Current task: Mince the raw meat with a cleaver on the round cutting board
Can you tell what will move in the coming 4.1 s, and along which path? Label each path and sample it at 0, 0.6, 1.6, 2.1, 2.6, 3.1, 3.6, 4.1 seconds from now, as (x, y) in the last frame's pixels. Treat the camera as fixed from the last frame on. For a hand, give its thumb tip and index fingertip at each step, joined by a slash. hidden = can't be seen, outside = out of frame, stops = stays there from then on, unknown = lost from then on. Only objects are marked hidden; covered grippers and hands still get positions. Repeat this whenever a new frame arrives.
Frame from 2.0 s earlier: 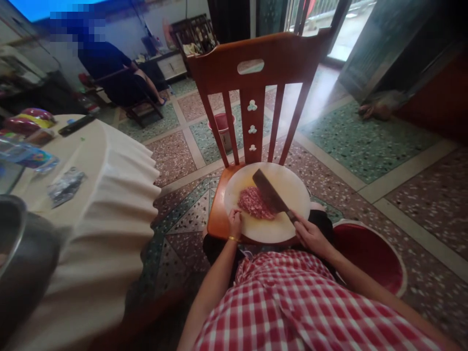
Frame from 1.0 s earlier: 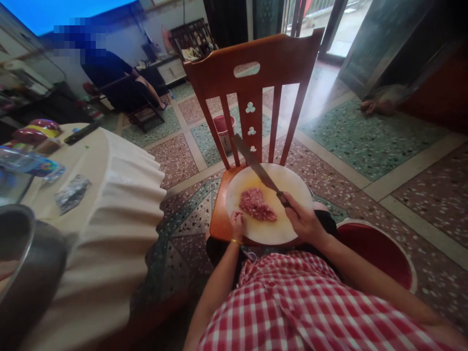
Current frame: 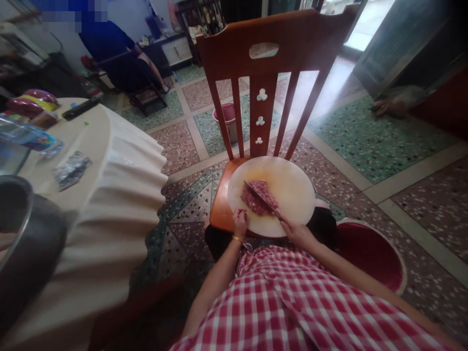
steel cleaver: (260, 197) (250, 214) (264, 190) (266, 182) (266, 163) (264, 171) (269, 188) (273, 196)
left hand: (244, 211)/(245, 212) (233, 219)/(234, 219) (246, 208)/(247, 209) (246, 209)/(247, 209) (246, 209)/(247, 209) (246, 209)/(247, 210) (234, 186)/(237, 184) (242, 160)/(243, 159)
right hand: (283, 221)/(277, 208) (280, 233)/(271, 221) (283, 210)/(278, 198) (288, 208)/(283, 197) (291, 206)/(287, 192) (289, 209)/(285, 196) (291, 212)/(286, 202) (295, 220)/(291, 211)

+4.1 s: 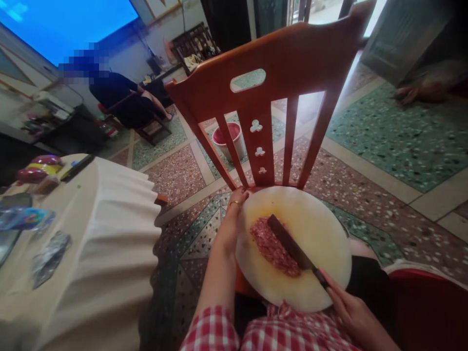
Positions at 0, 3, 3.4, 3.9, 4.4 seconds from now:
steel cleaver: (291, 245) (285, 248) (286, 242) (270, 255) (268, 243)
left hand: (247, 193)/(248, 191) (251, 196)/(253, 194) (267, 245)/(265, 235) (252, 264)/(259, 263) (246, 264)/(246, 256)
right hand: (329, 291)/(320, 271) (318, 292)/(309, 270) (325, 300)/(316, 273) (306, 293)/(294, 271) (312, 300)/(302, 274)

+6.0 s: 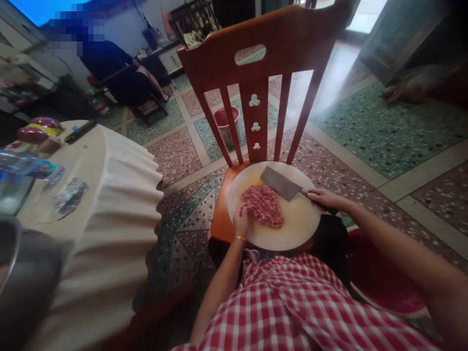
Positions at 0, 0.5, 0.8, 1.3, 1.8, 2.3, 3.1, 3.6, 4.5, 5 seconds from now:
steel cleaver: (281, 183) (276, 196) (273, 205) (263, 204) (259, 202) (252, 189) (250, 197) (259, 214) (276, 240) (265, 198)
left hand: (246, 207)/(248, 203) (230, 211)/(237, 207) (234, 216)/(232, 211) (238, 221)/(238, 217) unknown

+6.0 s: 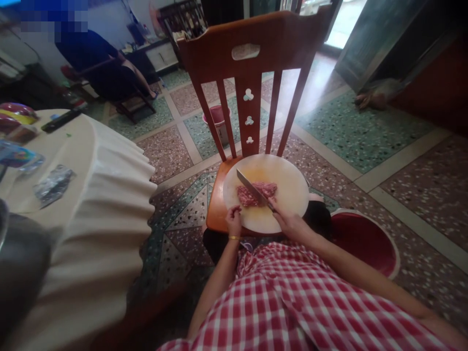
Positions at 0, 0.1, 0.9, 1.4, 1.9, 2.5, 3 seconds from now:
steel cleaver: (253, 189) (253, 176) (262, 170) (270, 186) (271, 181) (278, 182) (281, 187)
left hand: (237, 210)/(238, 207) (236, 210)/(238, 207) (239, 208)/(242, 205) (245, 209)/(248, 206) stops
right hand: (275, 216)/(270, 200) (278, 214)/(274, 197) (283, 210)/(281, 193) (289, 209)/(287, 195) (291, 209)/(287, 195) (297, 210)/(295, 195) (298, 209)/(294, 197)

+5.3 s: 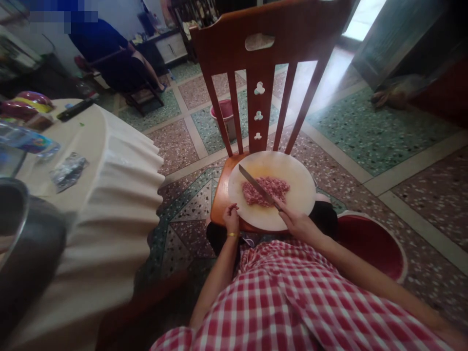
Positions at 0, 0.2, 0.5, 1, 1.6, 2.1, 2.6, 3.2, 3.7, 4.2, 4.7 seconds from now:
steel cleaver: (257, 185) (253, 190) (251, 187) (253, 191) (255, 193) (250, 179) (266, 183) (283, 187) (253, 194) (274, 169) (262, 190)
pile of minced raw meat: (265, 191) (265, 191) (265, 191) (265, 191) (265, 191) (265, 191) (265, 191) (264, 191) (255, 190) (254, 192) (256, 197)

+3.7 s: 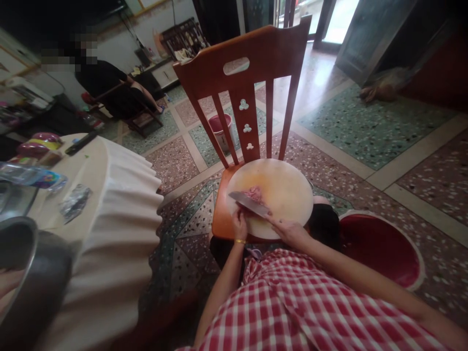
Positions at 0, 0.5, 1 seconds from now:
steel cleaver: (249, 204) (267, 176) (257, 199)
right hand: (274, 228)/(265, 216) (286, 185)/(283, 177) (288, 206)/(278, 200)

